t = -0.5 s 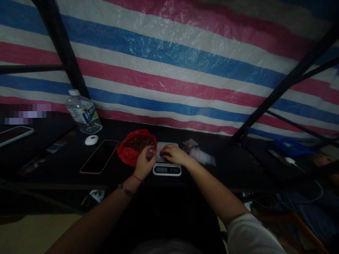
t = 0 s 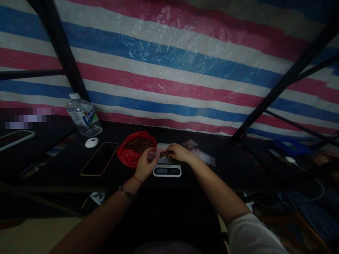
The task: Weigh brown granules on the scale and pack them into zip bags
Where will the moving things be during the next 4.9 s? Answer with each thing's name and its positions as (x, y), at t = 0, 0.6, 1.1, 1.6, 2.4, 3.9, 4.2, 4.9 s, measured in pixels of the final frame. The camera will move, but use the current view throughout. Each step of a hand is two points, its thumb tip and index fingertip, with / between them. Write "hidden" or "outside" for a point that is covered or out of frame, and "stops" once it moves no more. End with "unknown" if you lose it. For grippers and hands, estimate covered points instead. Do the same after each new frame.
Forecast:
small portion of brown granules: (166, 153) (165, 150) hidden hidden (163, 153) (163, 146) (163, 148) (165, 152)
right hand: (169, 155)/(165, 154) (162, 153)/(159, 152) (155, 157)/(152, 155) (151, 157)/(151, 156) (159, 148)/(157, 147) (161, 150)/(158, 150) (153, 156)/(149, 156) (166, 154)/(164, 151)

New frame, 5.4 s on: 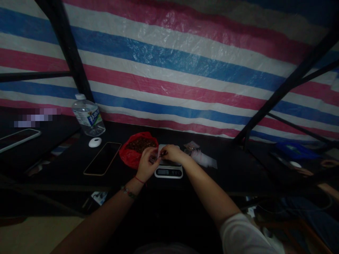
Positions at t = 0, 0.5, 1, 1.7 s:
right hand: (163, 158)/(160, 155) (162, 155)/(160, 155) (166, 154)/(164, 154) (157, 157)/(154, 158)

